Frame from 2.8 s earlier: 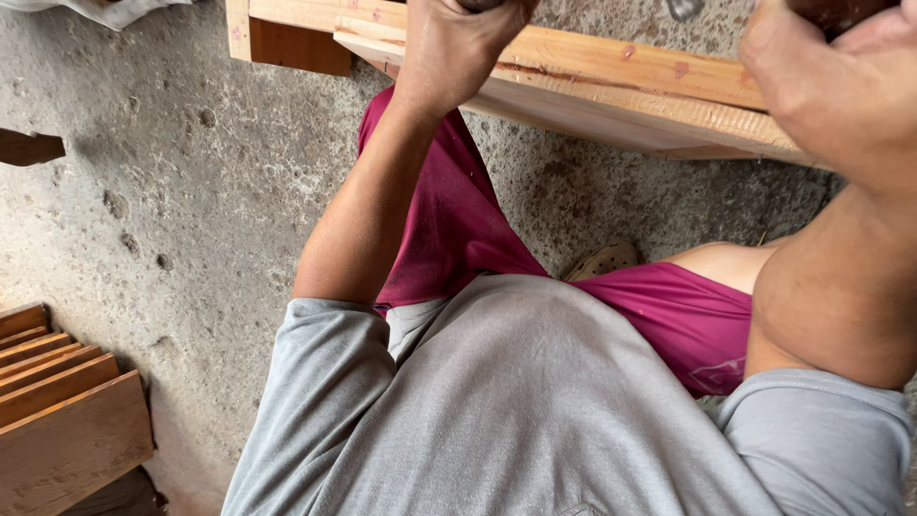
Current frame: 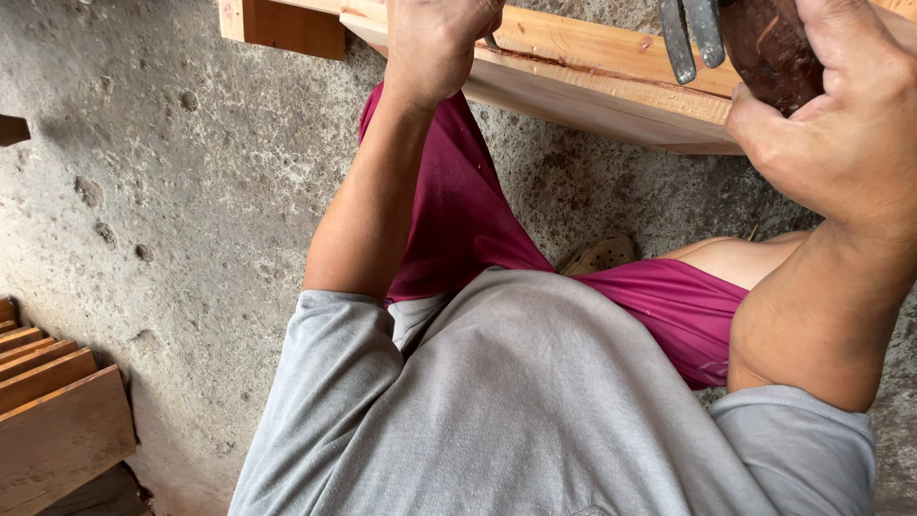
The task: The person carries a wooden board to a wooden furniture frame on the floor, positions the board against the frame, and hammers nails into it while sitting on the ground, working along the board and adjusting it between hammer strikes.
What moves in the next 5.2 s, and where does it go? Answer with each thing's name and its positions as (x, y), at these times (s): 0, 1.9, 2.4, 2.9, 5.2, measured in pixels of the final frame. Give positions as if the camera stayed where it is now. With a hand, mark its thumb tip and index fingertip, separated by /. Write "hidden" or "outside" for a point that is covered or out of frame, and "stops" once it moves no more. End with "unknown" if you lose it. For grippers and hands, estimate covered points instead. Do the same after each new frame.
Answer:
claw hammer with brown handle: (752, 40) (690, 7) (755, 66) (788, 52) (756, 37)
chisel with wooden handle: (489, 34) outside (453, 111) (489, 33) hidden
left hand: (496, 1)/(490, 18) outside/(544, 15) (515, 25)/(493, 22) outside/(473, 22) unknown
right hand: (773, 85)/(771, 13) (742, 53)/outside (768, 97)/(782, 29) (774, 89)/(790, 22) (777, 90)/(765, 42)

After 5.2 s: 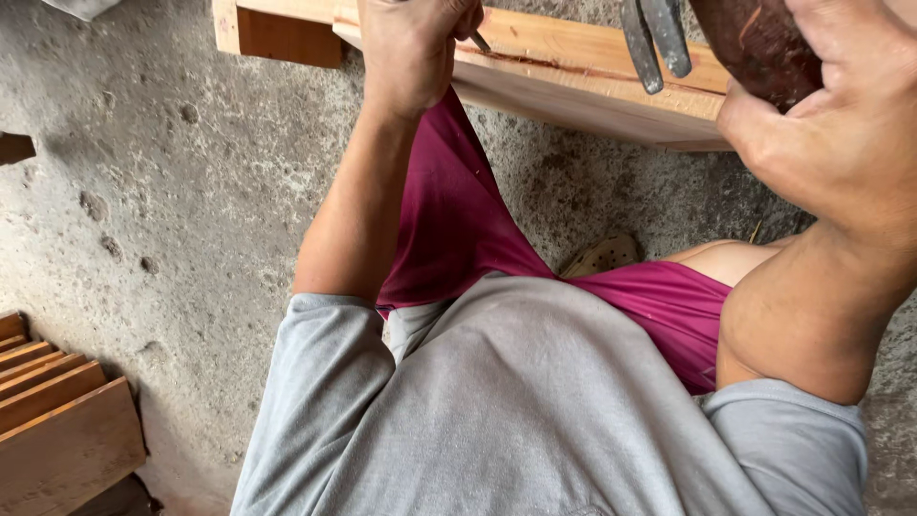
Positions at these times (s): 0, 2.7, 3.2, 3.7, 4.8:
claw hammer with brown handle: (745, 43) (799, 29) (824, 43) (843, 53) (734, 74)
chisel with wooden handle: hidden hidden (501, 53) hidden (530, 165)
right hand: (768, 95)/(754, 48) (786, 72)/(790, 66) (779, 72)/(787, 56) (785, 79)/(788, 85) (767, 126)/(786, 31)

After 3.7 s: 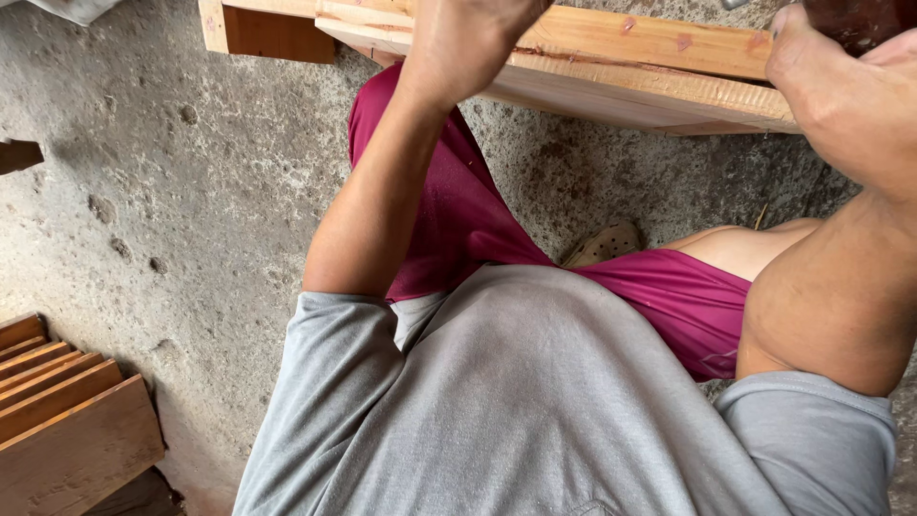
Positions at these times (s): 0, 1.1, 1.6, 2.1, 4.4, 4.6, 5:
claw hammer with brown handle: (848, 20) (725, 46) (815, 40) (832, 30) hidden outside outside
chisel with wooden handle: hidden (521, 152) (361, 3) (460, 1) outside outside outside
left hand: outside/(533, 11) (558, 96)/(536, 76) outside/(457, 15) outside/(510, 13) outside outside outside
right hand: (786, 51)/(790, 57) (762, 100)/outside (788, 92)/(791, 65) (788, 70)/(785, 58) unknown

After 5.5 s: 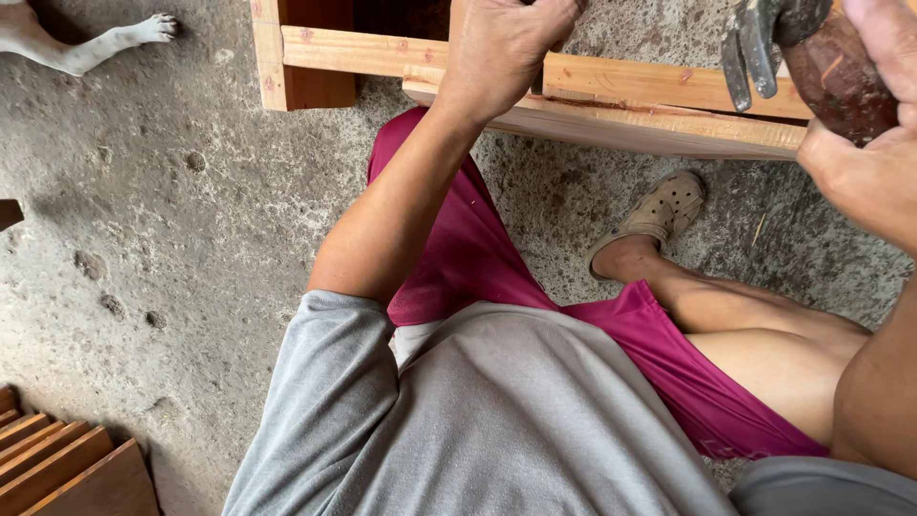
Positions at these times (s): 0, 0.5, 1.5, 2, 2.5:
claw hammer with brown handle: (820, 60) (846, 87) (815, 58) (836, 60) (864, 51)
chisel with wooden handle: (537, 69) (551, 59) (584, 37) (525, 72) (569, 33)
right hand: (809, 105)/(818, 38) (814, 123)/(818, 89) (800, 101)/(809, 83) (831, 92)/(838, 88) (819, 97)/(817, 95)

